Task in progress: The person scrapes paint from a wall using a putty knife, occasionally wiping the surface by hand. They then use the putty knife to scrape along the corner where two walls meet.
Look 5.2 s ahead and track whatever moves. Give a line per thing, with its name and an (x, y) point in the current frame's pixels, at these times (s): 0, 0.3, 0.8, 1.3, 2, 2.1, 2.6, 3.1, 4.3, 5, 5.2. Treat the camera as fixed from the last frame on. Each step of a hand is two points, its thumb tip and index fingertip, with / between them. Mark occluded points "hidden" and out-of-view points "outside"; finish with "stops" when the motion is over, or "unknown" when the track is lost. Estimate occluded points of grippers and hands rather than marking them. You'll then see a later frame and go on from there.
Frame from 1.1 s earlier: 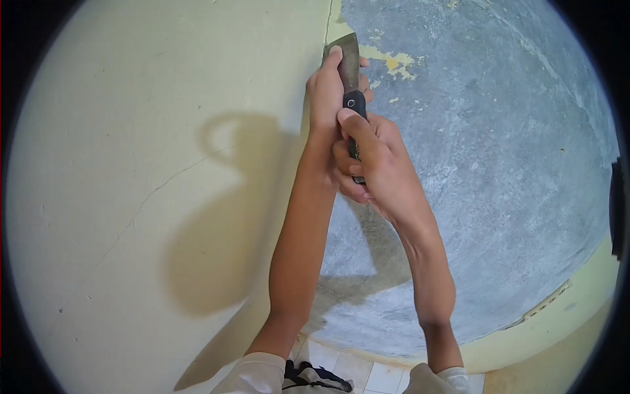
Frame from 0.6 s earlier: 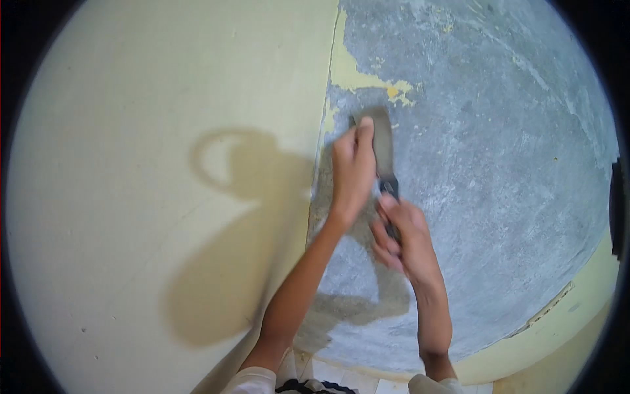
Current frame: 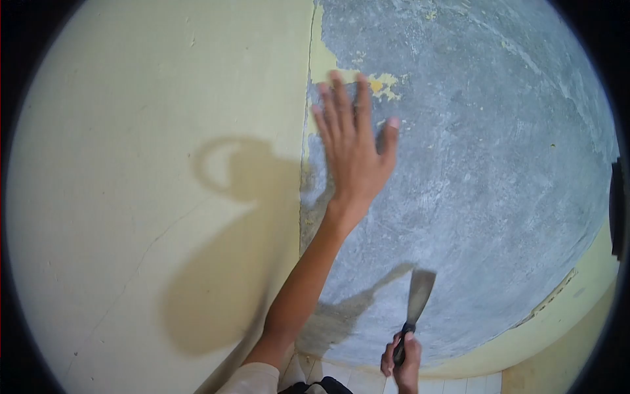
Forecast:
metal putty knife with black handle: (411, 317) (445, 187) (380, 78) (375, 82) (419, 360) (429, 364) (450, 364) (389, 368) (317, 231) (317, 226) (323, 243)
left hand: (399, 126)/(371, 88) (398, 121)/(414, 129) (349, 47)/(377, 52) (336, 46)/(365, 53) (421, 269)/(427, 247) (393, 327)/(385, 332) (327, 365)/(323, 347) (345, 282)/(339, 270) (310, 199)/(330, 215) (311, 206)/(338, 223) (329, 255)/(344, 253)
right hand: (413, 333)/(395, 345) (453, 205)/(437, 229) (383, 93)/(396, 132) (381, 97)/(400, 140) (416, 369)/(409, 380) (427, 375)/(423, 385) (450, 374)/(449, 367) (388, 382)/(386, 379) (304, 238)/(307, 230) (312, 243)/(317, 234) (328, 257)/(333, 243)

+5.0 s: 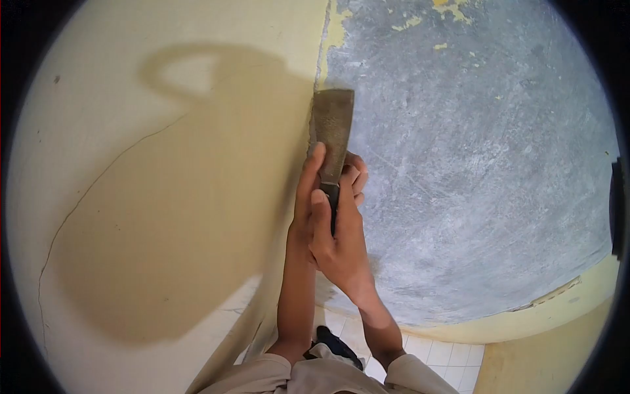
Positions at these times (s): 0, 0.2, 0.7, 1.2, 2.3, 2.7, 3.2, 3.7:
metal putty knife with black handle: (331, 175) (339, 201) (366, 295) (383, 294) (383, 302) (355, 304) (277, 362) (262, 381)
left hand: (325, 148)/(359, 173) (340, 209)/(358, 208) (329, 141)/(330, 89) (304, 169)/(340, 126) (284, 306)/(278, 288) (261, 309)/(244, 299) (239, 355)/(256, 350) (216, 366)/(246, 358)
right hand: (324, 199)/(330, 185) (345, 221)/(352, 202) (370, 311)/(370, 308) (391, 310)/(383, 305) (391, 315)/(386, 313) (362, 313)/(356, 315) (287, 372)/(287, 371) (265, 390)/(262, 390)

